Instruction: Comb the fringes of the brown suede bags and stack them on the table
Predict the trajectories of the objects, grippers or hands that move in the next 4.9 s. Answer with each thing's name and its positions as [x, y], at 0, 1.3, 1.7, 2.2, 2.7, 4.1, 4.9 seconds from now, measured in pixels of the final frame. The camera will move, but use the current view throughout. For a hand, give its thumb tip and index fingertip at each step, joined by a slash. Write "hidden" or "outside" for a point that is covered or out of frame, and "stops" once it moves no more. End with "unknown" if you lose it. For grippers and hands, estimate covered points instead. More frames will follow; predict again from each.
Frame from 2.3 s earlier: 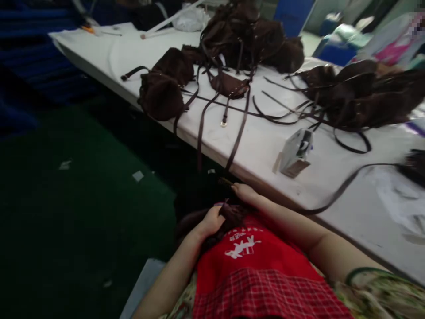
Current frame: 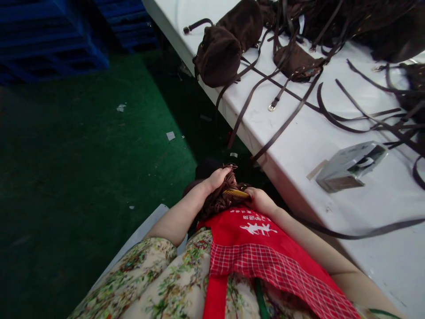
yellow wide-tooth comb: [236, 193] [255, 152] [251, 170] [235, 174] [249, 178] [251, 166] [230, 146]
brown suede fringed bag: [219, 195] [229, 201] [221, 199] [220, 198] [219, 198] [211, 191] [205, 189]
left hand: [233, 165]/[235, 182] [249, 195]/[247, 197] [244, 192]/[244, 193] unknown
right hand: [243, 203]/[243, 200] [254, 179]/[258, 179] [256, 179]/[256, 184] [242, 182]/[243, 183] [245, 186]/[249, 189] [255, 175]/[255, 179] [222, 162]/[216, 159]

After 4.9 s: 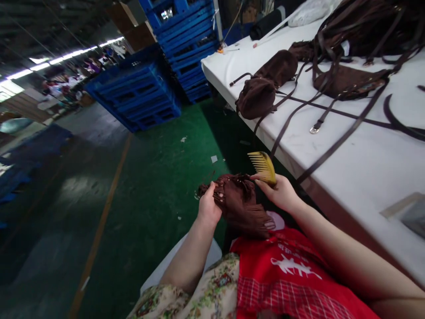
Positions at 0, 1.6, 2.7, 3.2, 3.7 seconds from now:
yellow wide-tooth comb: [264, 167] [303, 177] [326, 182] [275, 179] [285, 186]
brown suede fringed bag: [240, 204] [259, 219] [251, 217] [253, 220] [256, 221]
left hand: [215, 180]/[224, 180] [271, 197]/[268, 202] unknown
right hand: [256, 181]/[251, 179] [288, 194]/[284, 187] [305, 196]/[305, 206] [263, 198]/[264, 198] [279, 204]/[275, 205]

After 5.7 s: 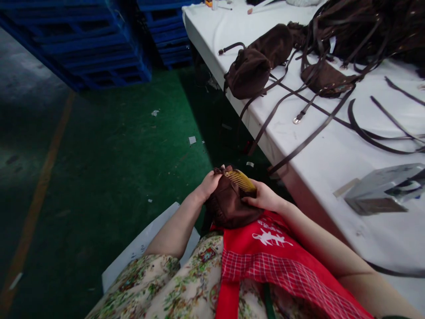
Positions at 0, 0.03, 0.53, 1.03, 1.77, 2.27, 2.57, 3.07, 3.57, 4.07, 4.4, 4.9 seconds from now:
yellow wide-tooth comb: [241, 181] [240, 183] [238, 184] [252, 165] [242, 186] [246, 184] [263, 182] [246, 195] [248, 180] [249, 188] [249, 196] [262, 185]
brown suede fringed bag: [230, 200] [230, 201] [229, 208] [247, 212] [240, 214] [238, 214] [238, 209] [235, 211] [232, 209] [236, 210] [232, 207] [236, 206]
left hand: [228, 169]/[231, 176] [227, 170]/[230, 176] [246, 178]/[245, 188] [264, 201]/[262, 201] [261, 201]/[256, 212] [258, 206]/[255, 209] [257, 207]/[254, 214] [259, 211]/[252, 214] [259, 207]/[253, 209] [258, 222]/[251, 221] [256, 211]/[250, 210] [250, 209]/[247, 212]
right hand: [243, 200]/[239, 189] [242, 201]/[239, 193] [242, 202]/[240, 202] [247, 184]/[250, 185] [252, 192]/[253, 194] [254, 186]/[256, 190] [268, 188]/[267, 195] [257, 200]/[260, 203] [254, 185]/[258, 189] unknown

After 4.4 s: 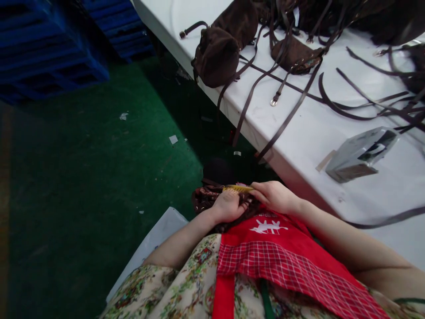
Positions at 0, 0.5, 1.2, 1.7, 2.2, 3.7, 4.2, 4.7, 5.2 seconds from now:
yellow wide-tooth comb: [239, 189] [251, 174] [233, 186] [234, 193] [246, 184] [240, 168] [245, 186] [242, 181] [250, 182]
left hand: [249, 202]/[243, 201] [242, 202]/[240, 205] [214, 177]/[223, 185] [207, 161]/[208, 176] unknown
right hand: [251, 189]/[252, 192] [256, 180]/[260, 182] [254, 196]/[234, 195] [250, 206]/[243, 200] [255, 209]/[254, 209] [247, 174]/[249, 177] [256, 191]/[258, 193] [253, 183]/[256, 185] [263, 186]/[262, 190]

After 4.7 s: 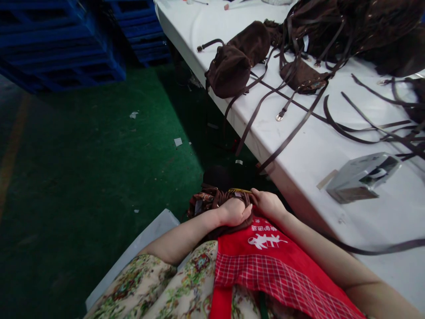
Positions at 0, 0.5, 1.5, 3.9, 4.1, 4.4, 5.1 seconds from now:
yellow wide-tooth comb: [242, 191] [250, 193] [233, 184] [334, 101] [270, 125] [253, 95] [282, 131]
brown suede fringed bag: [221, 213] [222, 211] [224, 207] outside stops
brown suede fringed bag: [303, 75] [303, 75] [303, 75] [303, 75] [303, 75] [303, 75] [291, 98]
right hand: [253, 195]/[255, 197] [263, 199]/[261, 203] [238, 199]/[237, 194] [334, 126]/[324, 124] [283, 131]/[276, 132] [266, 108]/[260, 103] [284, 142]/[280, 141]

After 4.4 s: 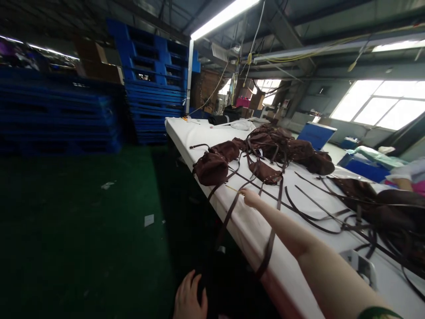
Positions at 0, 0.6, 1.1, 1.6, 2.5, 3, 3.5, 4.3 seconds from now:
yellow wide-tooth comb: [233, 188] [264, 225] [263, 242] [262, 267] [207, 291] outside [223, 315] outside
brown suede fringed bag: [266, 173] [262, 190] [244, 242] [215, 297] outside outside outside outside
left hand: [199, 290]/[199, 277] [202, 288]/[201, 276] [252, 253]/[252, 260] [207, 310]/[198, 295] outside outside/[148, 293] outside outside
right hand: [245, 200]/[240, 194] [268, 238]/[264, 236] outside [259, 298]/[254, 289] outside/[206, 297] outside outside outside

